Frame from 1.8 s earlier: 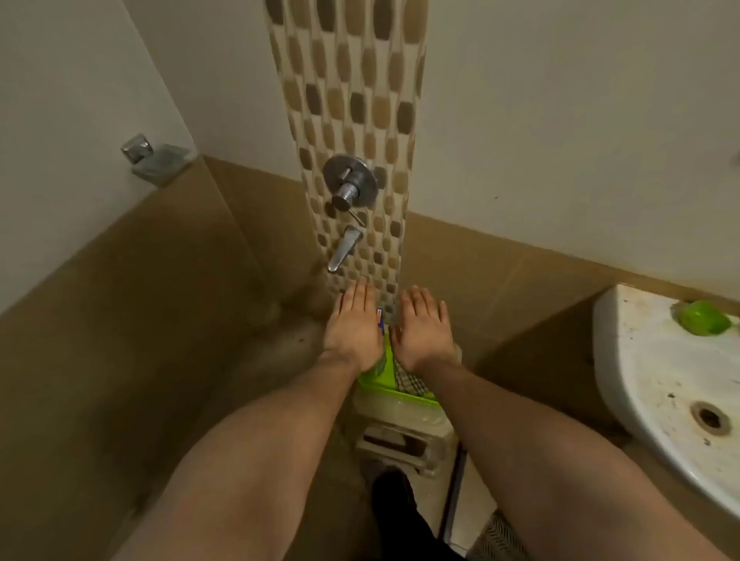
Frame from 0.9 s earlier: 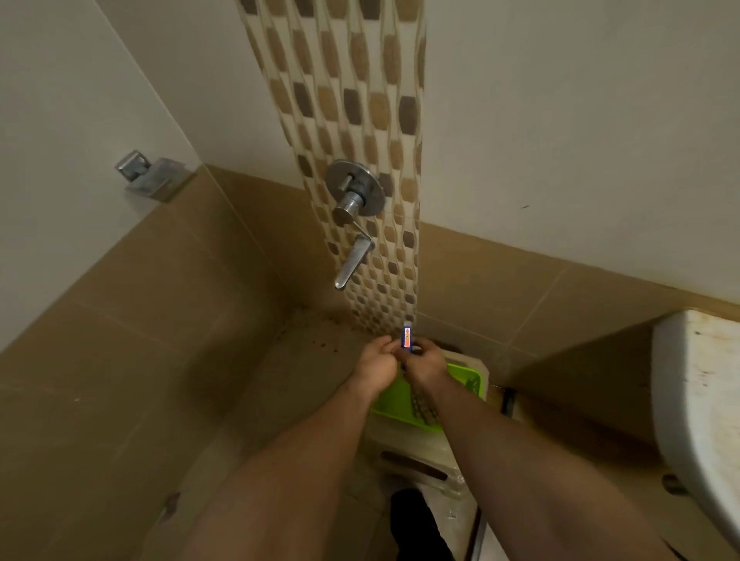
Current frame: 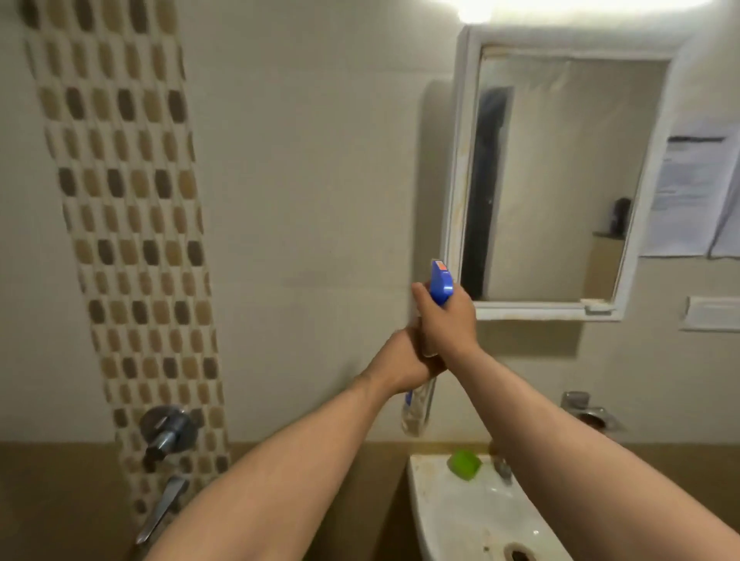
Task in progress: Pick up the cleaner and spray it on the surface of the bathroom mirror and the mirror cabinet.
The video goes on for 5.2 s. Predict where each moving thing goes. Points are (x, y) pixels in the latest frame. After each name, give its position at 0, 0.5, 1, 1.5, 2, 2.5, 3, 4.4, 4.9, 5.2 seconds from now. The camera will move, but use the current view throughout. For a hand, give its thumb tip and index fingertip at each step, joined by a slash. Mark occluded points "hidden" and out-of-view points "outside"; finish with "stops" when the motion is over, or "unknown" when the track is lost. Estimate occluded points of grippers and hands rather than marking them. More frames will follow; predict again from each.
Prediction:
clear spray bottle with blue nozzle: (425, 350) (577, 186) (612, 139) (717, 168) (607, 191) (701, 253) (696, 298) (622, 323) (650, 394) (611, 393)
left hand: (445, 361)/(441, 336) (477, 180)/(472, 105) (457, 183)/(453, 83) (461, 188)/(462, 97) (462, 207)/(460, 126) (458, 209)/(478, 135) (502, 198)/(480, 151) (477, 222)/(456, 182) (481, 221)/(459, 181) (470, 268)/(452, 231)
right hand: (416, 286)/(423, 298) (517, 108)/(529, 128) (575, 59)/(582, 79) (726, 68)/(726, 88) (546, 129)/(555, 151) (664, 171)/(671, 190) (669, 214)/(680, 232) (630, 264)/(626, 286) (644, 326)/(640, 341) (580, 323)/(580, 335)

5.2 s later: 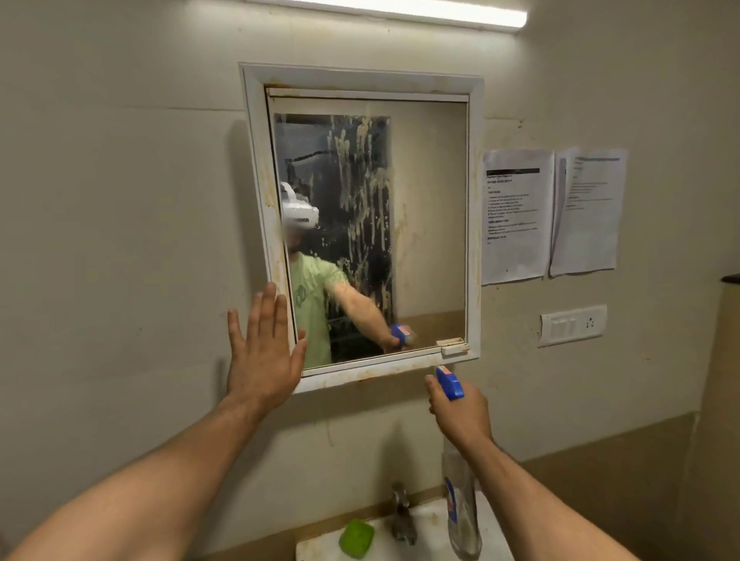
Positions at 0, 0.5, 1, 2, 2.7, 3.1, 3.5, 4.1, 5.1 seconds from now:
clear spray bottle with blue nozzle: (458, 465) (339, 428) (410, 439) (556, 434) (472, 411) (404, 298) (344, 243) (343, 250) (380, 380)
mirrored cabinet door: (373, 228) (373, 228) (373, 228) (451, 217) (298, 259) (271, 267) (259, 259) stops
left hand: (301, 337)/(276, 296) (276, 350)/(258, 307) (362, 353)/(366, 311) (506, 382)/(481, 399) (304, 340)/(211, 333) (228, 185)/(145, 40) (199, 168)/(105, 16) (217, 198)/(169, 76) (237, 330)/(192, 250)
right hand: (429, 379)/(430, 393) (298, 346)/(313, 371) (392, 341)/(394, 359) (512, 359)/(516, 381) (431, 323)/(426, 344) (358, 168)/(372, 209) (296, 46)/(295, 52) (325, 141)/(319, 141) (332, 305)/(324, 294)

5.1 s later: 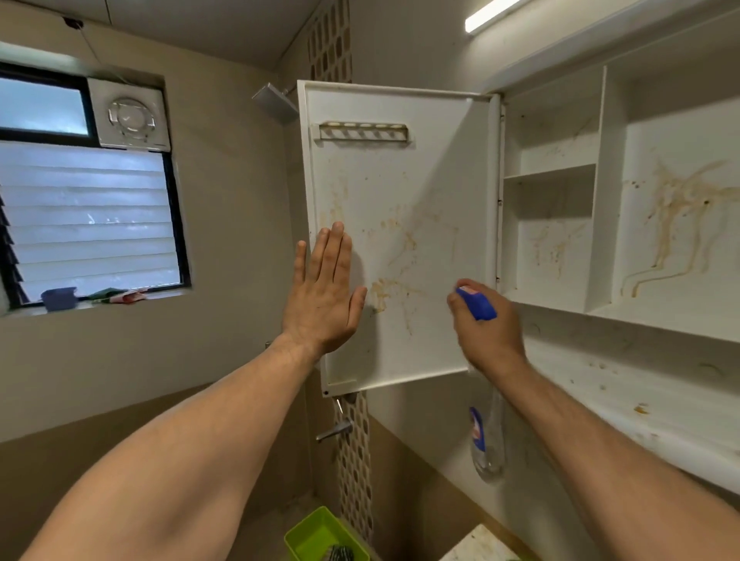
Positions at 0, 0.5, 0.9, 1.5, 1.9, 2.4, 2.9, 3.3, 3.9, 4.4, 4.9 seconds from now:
clear spray bottle with blue nozzle: (484, 387) (453, 385) (525, 466) (653, 308) outside (734, 126) outside outside outside outside (532, 498)
left hand: (361, 285)/(341, 234) (346, 298)/(330, 251) (364, 308)/(346, 260) (546, 249)/(536, 194) (636, 186)/(623, 120) (596, 128)/(569, 71) (683, 144)/(655, 75) (704, 306)/(684, 228) (642, 405)/(627, 324) (552, 397)/(550, 346) (500, 393)/(502, 352)
right hand: (453, 295)/(456, 284) (435, 295)/(441, 274) (470, 360)/(473, 349) (630, 174)/(632, 181) (704, 0)/(716, 11) outside outside outside outside (621, 453)/(643, 436) (506, 382)/(516, 371)

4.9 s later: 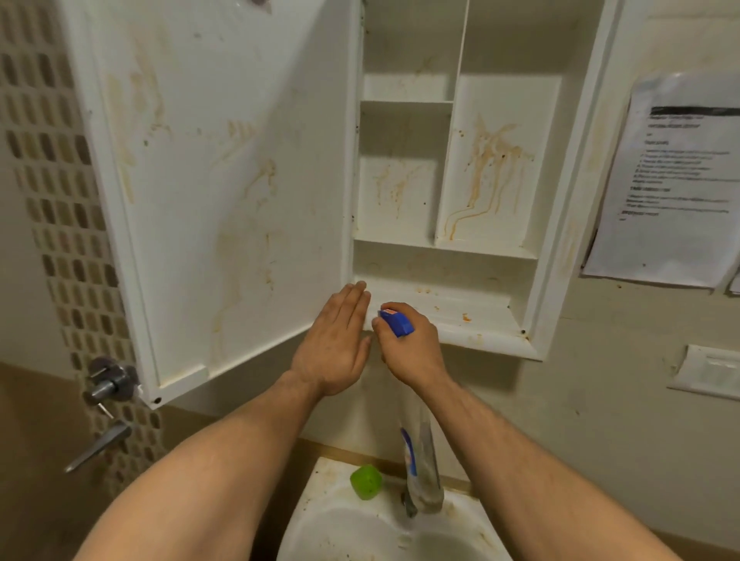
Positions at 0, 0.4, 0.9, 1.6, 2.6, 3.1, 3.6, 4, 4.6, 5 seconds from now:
clear spray bottle with blue nozzle: (414, 414) (478, 294) (568, 212) (545, 300) (480, 158) (473, 286) (520, 395) (495, 430) (430, 449) (409, 482)
left hand: (368, 332)/(363, 292) (401, 257)/(395, 210) (452, 158)/(449, 84) (416, 204)/(413, 146) (370, 161)/(370, 93) (373, 214)/(379, 154) (401, 326)/(404, 272) (418, 341)/(404, 288) (374, 380)/(363, 332) (368, 425)/(351, 392)
right hand: (376, 319)/(380, 307) (457, 169)/(460, 167) (522, 75)/(529, 98) (480, 189)/(489, 183) (427, 20)/(438, 34) (408, 180)/(415, 174) (501, 282)/(501, 282) (480, 313)/(490, 309) (445, 361)/(454, 348) (411, 388)/(421, 372)

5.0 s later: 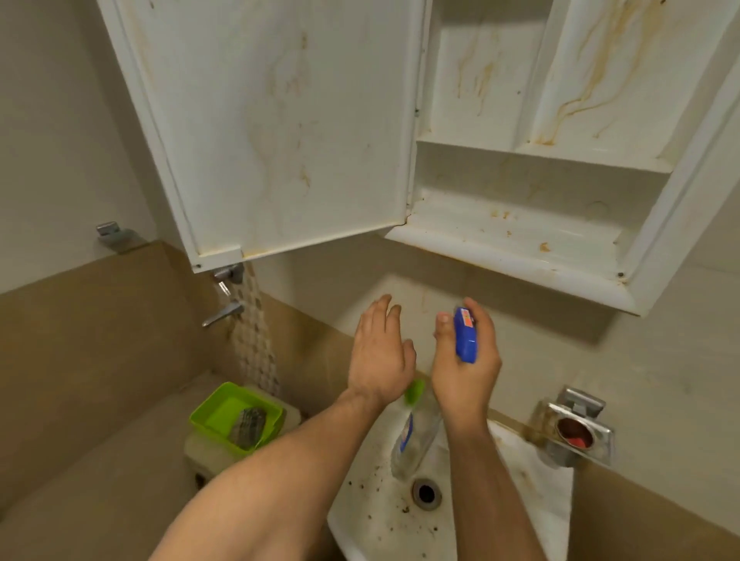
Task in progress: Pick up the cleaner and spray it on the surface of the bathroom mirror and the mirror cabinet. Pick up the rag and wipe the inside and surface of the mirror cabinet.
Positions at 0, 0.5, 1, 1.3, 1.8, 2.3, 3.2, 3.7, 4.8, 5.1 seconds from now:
clear spray bottle with blue nozzle: (430, 405) (293, 456) (174, 465) (187, 423) (203, 378) (199, 389) (203, 382) stops
checkered rag: (247, 427) (247, 427) (247, 427) (247, 427) (247, 427) (247, 427) (239, 423) (235, 387) (424, 508) (474, 479)
left hand: (405, 344)/(395, 310) (292, 462)/(294, 446) (170, 483)/(160, 474) (179, 448)/(169, 442) (195, 419)/(192, 413) (200, 396)/(202, 391) (182, 424)/(180, 415) (231, 376)/(231, 384) (419, 480)/(416, 470) (463, 450)/(466, 419)
right hand: (447, 316)/(464, 302) (270, 398)/(288, 375) (157, 434)/(174, 433) (180, 403)/(185, 419) (205, 371)/(210, 375) (197, 376)/(203, 386) (245, 421)/(248, 420) (241, 377)/(247, 376) (458, 531)/(435, 486) (515, 492)/(489, 457)

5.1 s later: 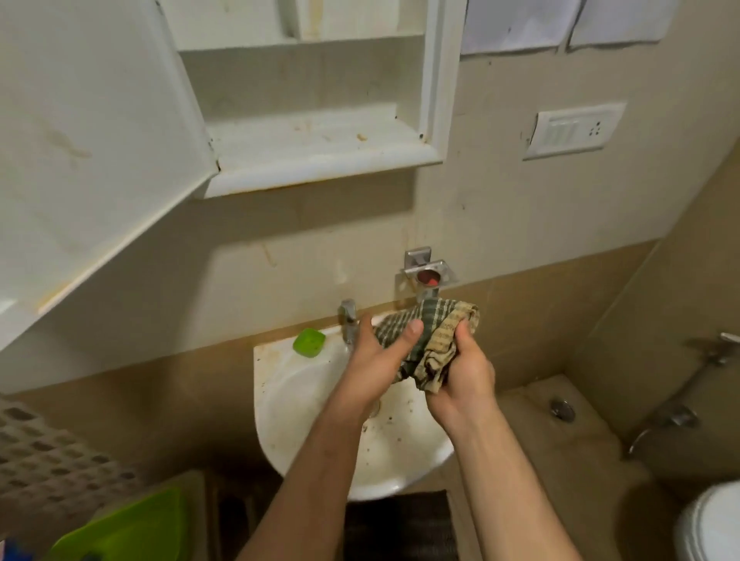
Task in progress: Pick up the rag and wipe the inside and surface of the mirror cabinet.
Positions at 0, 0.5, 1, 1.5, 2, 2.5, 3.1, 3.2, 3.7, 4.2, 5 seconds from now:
checkered rag: (428, 338) (306, 131) outside outside outside outside outside outside outside outside outside
left hand: (423, 318)/(388, 309) (283, 108)/(297, 103) outside outside outside unknown
right hand: (456, 321)/(425, 317) (319, 43)/(298, 81) outside outside outside outside outside outside outside outside outside

